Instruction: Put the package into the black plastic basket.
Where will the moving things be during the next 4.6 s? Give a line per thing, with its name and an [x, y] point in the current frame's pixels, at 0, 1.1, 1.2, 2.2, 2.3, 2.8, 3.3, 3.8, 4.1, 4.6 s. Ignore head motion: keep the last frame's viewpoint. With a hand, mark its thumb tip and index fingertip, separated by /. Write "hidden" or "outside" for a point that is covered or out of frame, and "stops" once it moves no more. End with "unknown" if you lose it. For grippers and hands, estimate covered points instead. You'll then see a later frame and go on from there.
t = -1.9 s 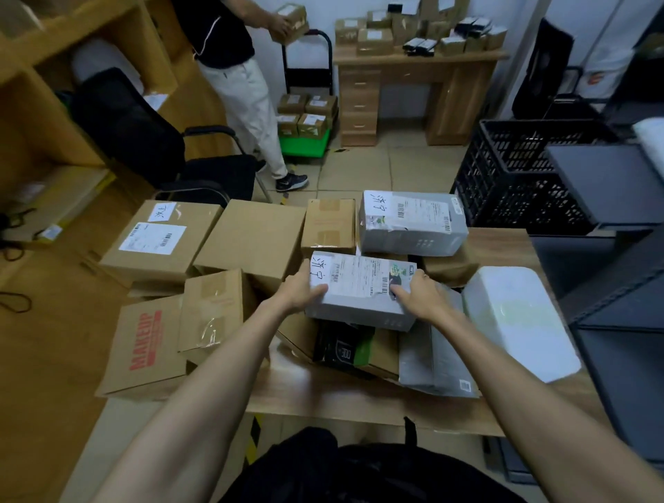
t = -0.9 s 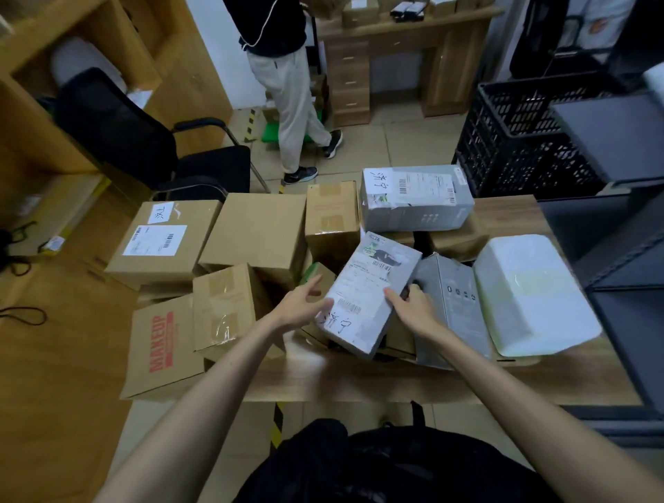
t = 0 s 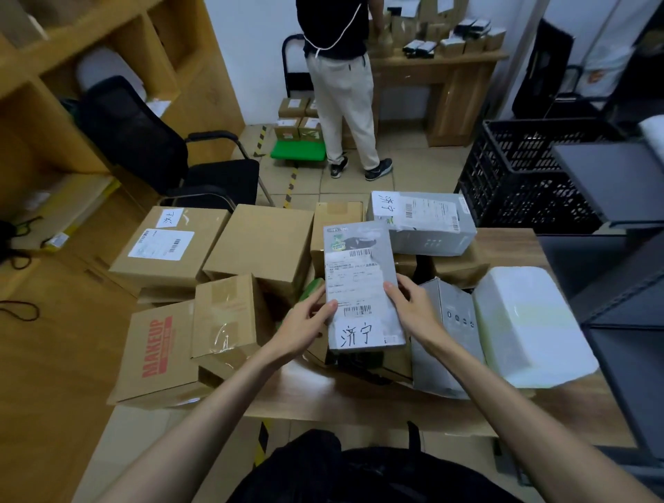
gray box with shipping label and dark product picture: [362, 286] outside outside outside outside outside hidden hidden hidden hidden
left hand: [337, 302]/[337, 280] [334, 25]/outside [337, 16]/outside [248, 16]/outside [176, 28]/outside outside unknown
right hand: [386, 283]/[383, 275] [454, 2]/outside outside outside [303, 1]/outside outside unknown

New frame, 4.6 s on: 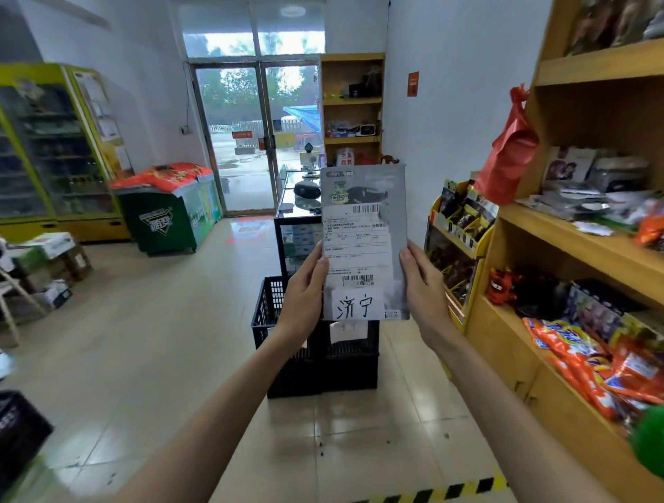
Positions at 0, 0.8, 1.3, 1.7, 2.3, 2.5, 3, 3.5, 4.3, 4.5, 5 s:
gray box with shipping label and dark product picture: [364, 242] [320, 207] [346, 201] [340, 213] [337, 219] [342, 223] [341, 248] [334, 288] [335, 314] [334, 318] [335, 320]
left hand: [324, 259]/[323, 241] [297, 219]/[298, 210] [326, 208]/[326, 203] [324, 221]/[324, 218] [324, 226]/[324, 224] [329, 230]/[329, 229] [331, 252]/[329, 253] [326, 292]/[325, 290] [327, 316]/[325, 319] [326, 320]/[324, 322] [328, 323]/[327, 324]
right hand: [403, 253]/[397, 238] [343, 213]/[341, 204] [364, 205]/[361, 200] [356, 215]/[354, 214] [351, 222]/[350, 223] [354, 227]/[353, 228] [351, 252]/[351, 253] [345, 294]/[345, 294] [346, 313]/[342, 319] [346, 315]/[342, 323] [344, 321]/[346, 325]

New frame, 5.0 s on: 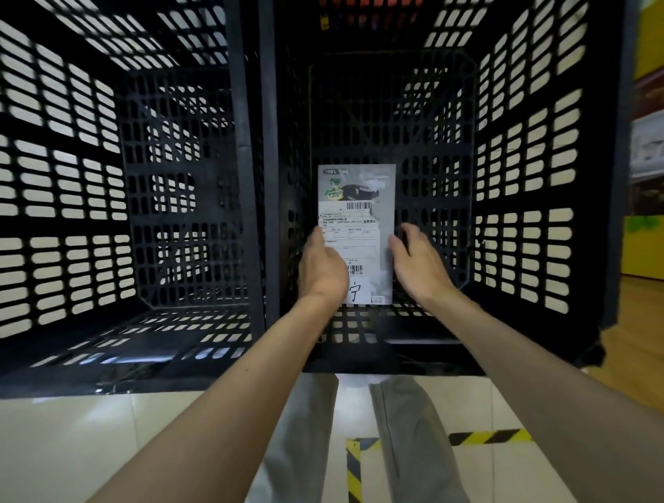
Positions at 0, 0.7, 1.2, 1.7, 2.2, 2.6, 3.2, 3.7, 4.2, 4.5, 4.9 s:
left hand: [326, 241]/[324, 220] [351, 257]/[348, 259] unknown

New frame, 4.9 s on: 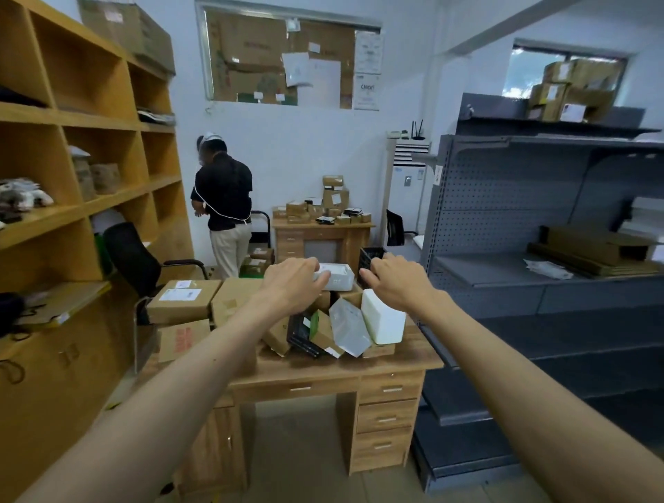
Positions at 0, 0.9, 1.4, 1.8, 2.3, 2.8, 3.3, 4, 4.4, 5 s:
gray box with shipping label and small white top sticker: [335, 276] [335, 276] [335, 276] [335, 276] [329, 274] [330, 279] [326, 284] [323, 226] [323, 188] [319, 184]
left hand: [328, 268]/[316, 271] [314, 231]/[306, 233] [326, 219]/[319, 224] [319, 235]/[314, 235] [317, 262]/[313, 255] [316, 270]/[310, 265] [319, 272]/[316, 273] [316, 225]/[311, 220] [312, 192]/[307, 185] [309, 188]/[305, 180]
right hand: [363, 267]/[379, 278] [333, 231]/[341, 237] [338, 219]/[344, 224] [342, 238]/[348, 244] [339, 263]/[344, 269] [336, 268]/[345, 275] [333, 272]/[333, 276] [334, 223]/[332, 220] [334, 190]/[333, 187] [331, 186]/[330, 183]

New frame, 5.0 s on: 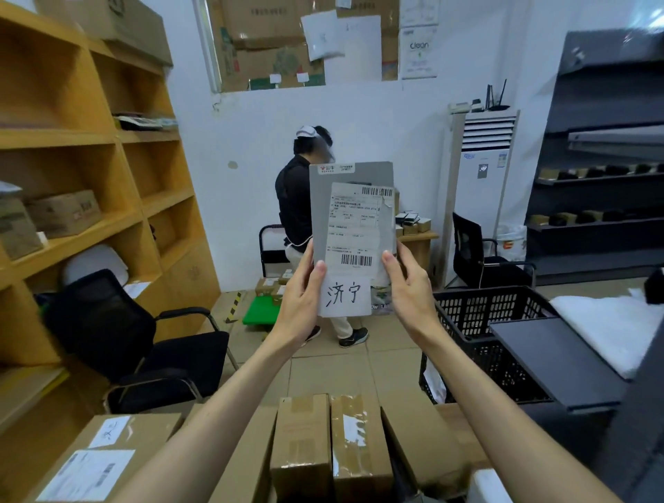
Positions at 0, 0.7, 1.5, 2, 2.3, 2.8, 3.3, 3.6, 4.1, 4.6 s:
gray box with shipping label and small white top sticker: [354, 240] [205, 258] hidden hidden hidden hidden hidden hidden hidden hidden
left hand: [323, 265]/[314, 239] [172, 294]/[153, 268] unknown
right hand: [386, 254]/[382, 242] [247, 268]/[239, 254] unknown

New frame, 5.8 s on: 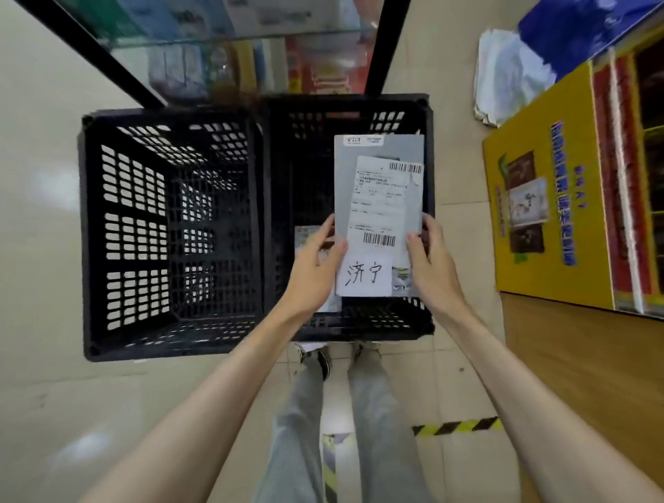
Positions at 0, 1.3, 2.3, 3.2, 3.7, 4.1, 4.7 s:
gray box with shipping label and small white top sticker: [378, 216] [370, 264] [367, 265] hidden hidden hidden hidden
left hand: [342, 242]/[333, 215] [360, 268]/[347, 259] [346, 276]/[345, 270] unknown
right hand: [410, 232]/[413, 211] [389, 259]/[385, 262] [372, 261]/[377, 257] unknown

